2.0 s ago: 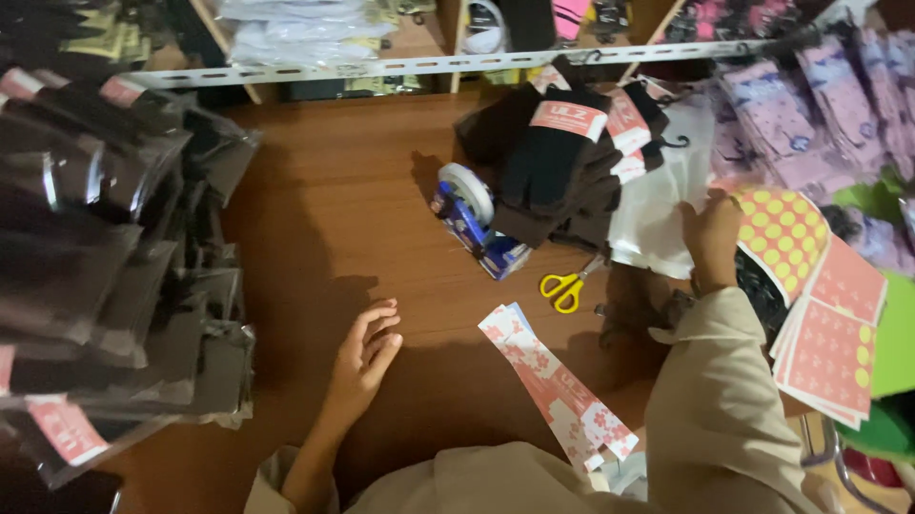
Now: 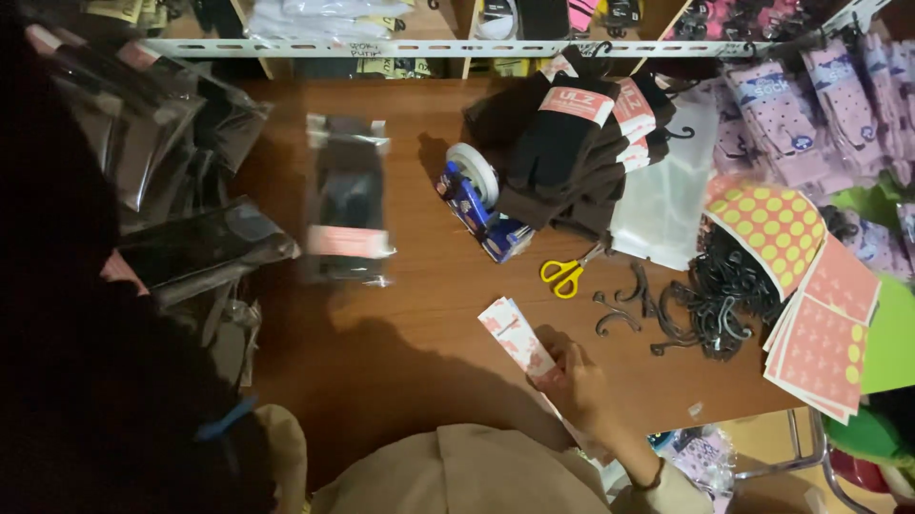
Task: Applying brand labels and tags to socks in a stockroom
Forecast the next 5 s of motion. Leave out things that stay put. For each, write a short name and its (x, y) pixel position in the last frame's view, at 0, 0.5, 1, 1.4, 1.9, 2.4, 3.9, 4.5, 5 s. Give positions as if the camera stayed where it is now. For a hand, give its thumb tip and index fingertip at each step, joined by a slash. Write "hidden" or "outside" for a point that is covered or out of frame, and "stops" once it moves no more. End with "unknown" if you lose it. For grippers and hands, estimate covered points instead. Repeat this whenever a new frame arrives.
stack of pink floral label strips: (540, 371) (563, 386) (627, 374) (697, 362) (677, 352) (625, 315) stops
dark socks in clear plastic packets: (349, 200) (349, 200) (373, 195) (393, 191) (199, 195) (85, 259) (22, 262) stops
bundle of long brown socks: hidden hidden (491, 240) (578, 277) (541, 279) (422, 300) (415, 281) (413, 289) (411, 294)
yellow-handled scissors: (569, 271) (569, 271) (569, 271) (569, 271) (569, 271) (569, 271) (527, 320) (520, 290) (411, 216)
blue plastic tie string: hidden hidden (429, 21) (602, 133) (545, 155) (387, 194) (390, 174) stops
blue plastic tie string: hidden hidden (524, 428) (542, 414) (516, 423) hidden (438, 357) stops
right hand: (534, 376)/(555, 344) (540, 387)/(549, 346) (730, 355)/(616, 268) (650, 394)/(623, 350) (601, 367)/(596, 353) (499, 322)/(488, 289) (532, 313)/(542, 298) (528, 314)/(520, 299) (405, 213)/(408, 250)

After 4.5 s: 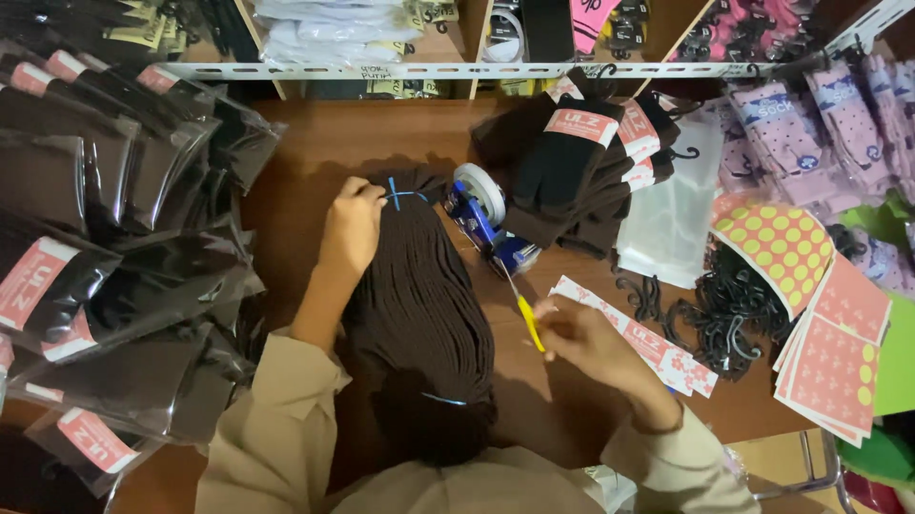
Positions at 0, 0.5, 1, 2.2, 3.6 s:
bundle of long brown socks: (417, 307) (416, 312) (419, 284) (409, 268) (406, 279)
yellow-handled scissors: (526, 314) (418, 239) (406, 200) (468, 414) (572, 326)
blue plastic tie string: (397, 194) (401, 200) (401, 163) stops
blue plastic tie string: (445, 400) (445, 400) (445, 400) (466, 367) hidden
left hand: (383, 201)/(385, 196) (393, 213)/(386, 209) (378, 204)/(372, 183) (444, 380)/(434, 374) (359, 278)/(380, 267)
right hand: (534, 337)/(525, 321) (412, 233)/(414, 270) (399, 205)/(406, 227) (464, 434)/(473, 453) (380, 343)/(389, 294)

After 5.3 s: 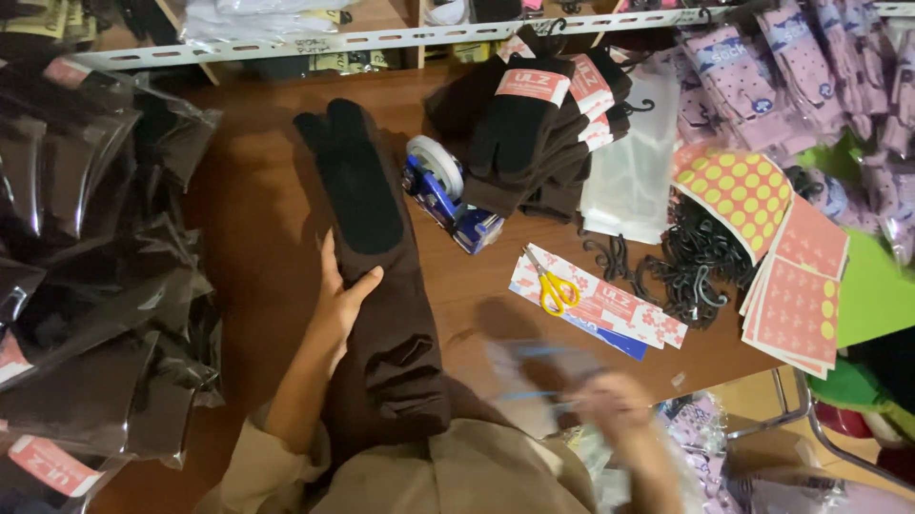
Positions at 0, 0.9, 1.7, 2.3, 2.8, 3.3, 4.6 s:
bundle of long brown socks: (379, 271) (389, 255) (392, 300) (350, 171) stops
brown and black sock pair: hidden hidden (393, 285) (385, 286) (384, 271) (408, 230) (396, 332)
left hand: (378, 270)/(337, 225) (425, 281)/(416, 214) (446, 477)/(484, 450) (367, 182)/(345, 143) (427, 342)/(429, 285) (438, 422)/(432, 394) (412, 252)/(391, 252)
right hand: (612, 409)/(604, 392) (488, 144)/(483, 126) (388, 138)/(384, 139) (396, 161)/(382, 135) (292, 0)/(341, 12) (303, 11)/(336, 19) (422, 417)/(409, 416)

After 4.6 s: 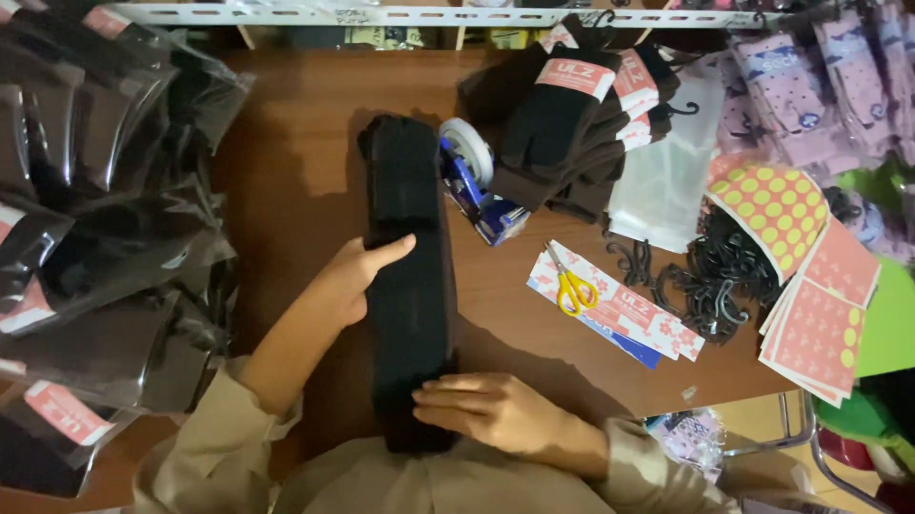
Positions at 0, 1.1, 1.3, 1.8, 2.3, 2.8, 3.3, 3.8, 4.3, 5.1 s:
brown and black sock pair: (412, 321) (410, 316) (412, 318) (361, 230) (300, 252) (293, 247) stops
brown and black sock pair: hidden hidden hidden hidden (413, 257) (404, 248) (398, 276) (424, 233) (402, 237) (414, 322)
black plastic hanger hook: hidden (333, 204) (352, 232) (331, 135) (307, 161) stops
left hand: (433, 240)/(409, 238) (393, 269)/(357, 267) (391, 271)/(355, 269) (352, 315)/(334, 302) (308, 287)/(276, 293) (418, 377)/(434, 344) (398, 186)/(372, 170) (435, 410)/(431, 411) (351, 197)/(445, 233) (402, 247)/(393, 258)
right hand: (430, 409)/(417, 407) (351, 210)/(342, 194) (376, 222)/(365, 234) (357, 116)/(351, 140) (354, 126)/(345, 84) (412, 141)/(414, 129) (362, 166)/(416, 165) (364, 17)/(379, 12) (354, 49)/(403, 57) (642, 266)/(662, 266)

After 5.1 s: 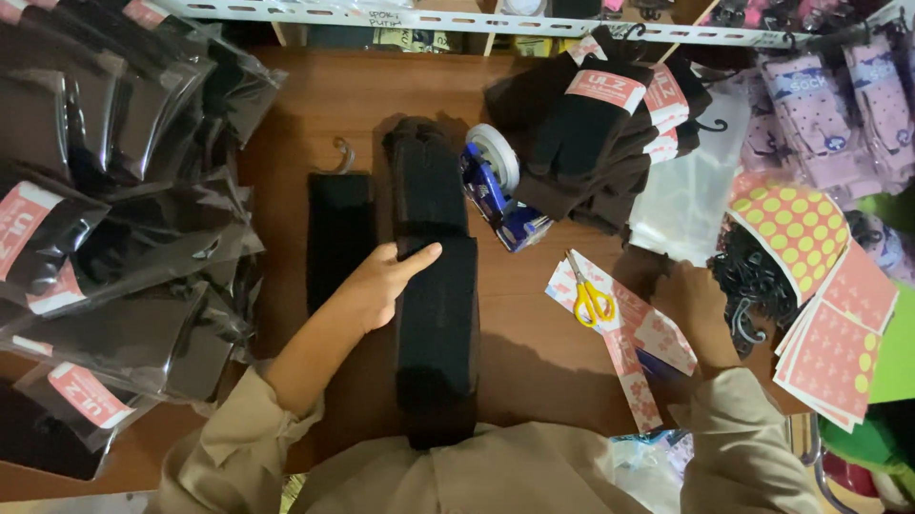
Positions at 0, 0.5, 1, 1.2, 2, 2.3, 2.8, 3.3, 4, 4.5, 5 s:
brown and black sock pair: (436, 326) (443, 327) (446, 322) (448, 323) (346, 243) (349, 223) stops
brown and black sock pair: hidden hidden hidden hidden (445, 275) (448, 267) (445, 277) (495, 220) (446, 246) (444, 331) (442, 332)
black plastic hanger hook: hidden (526, 243) (403, 233) (433, 235) (354, 136) stops
left hand: (427, 250)/(417, 260) (423, 275)/(408, 261) (427, 278)/(390, 271) (431, 282)/(394, 267) (313, 279)/(302, 287) (340, 251)/(304, 238) (437, 176)/(405, 184) (473, 393)/(458, 394) (381, 194)/(461, 237) (422, 267)/(420, 281) (431, 272)/(410, 258)
right hand: (660, 280)/(679, 281) (538, 243)/(529, 234) (423, 225)/(412, 230) (448, 226)/(441, 232) (355, 119)/(345, 103) (440, 160)/(440, 150) (442, 150)/(437, 75) (413, 69)/(445, 62) (420, 145)/(456, 138) (610, 320)/(607, 299) (653, 299)/(626, 271)

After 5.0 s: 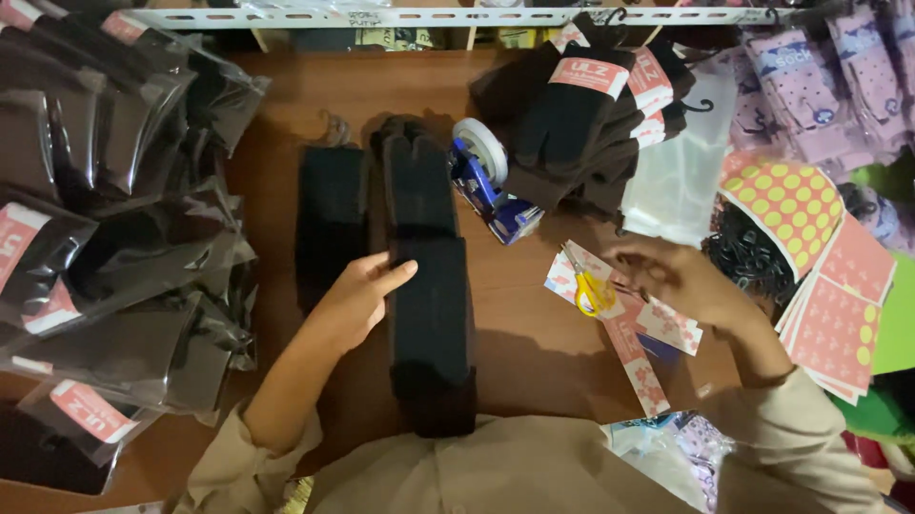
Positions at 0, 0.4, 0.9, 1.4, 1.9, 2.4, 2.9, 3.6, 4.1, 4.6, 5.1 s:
brown and black sock pair: (430, 326) (435, 325) (440, 308) (342, 221) (332, 196) stops
brown and black sock pair: hidden hidden hidden (431, 265) (428, 258) (426, 274) (439, 237) (427, 308) (430, 325) (433, 334) (435, 333)
black plastic hanger hook: (618, 266) (370, 204) (416, 225) (325, 138) (333, 109) stops
handful of black plastic hooks: hidden hidden hidden hidden hidden hidden hidden (717, 289) (728, 281) (715, 266) (505, 311)
left hand: (413, 266)/(394, 254) (415, 271)/(379, 266) (424, 303)/(383, 268) (305, 262)/(288, 271) (347, 226)/(302, 204) (423, 216)/(394, 226) (450, 422)/(423, 423) (388, 206)/(423, 240) (433, 253)/(423, 257) (436, 263)/(415, 274) (437, 260)/(419, 277)
right hand: (636, 279)/(608, 253) (390, 215)/(383, 202) (437, 208)/(426, 217) (325, 126)/(318, 132) (436, 144)/(444, 135) (386, 194)/(402, 128) unknown

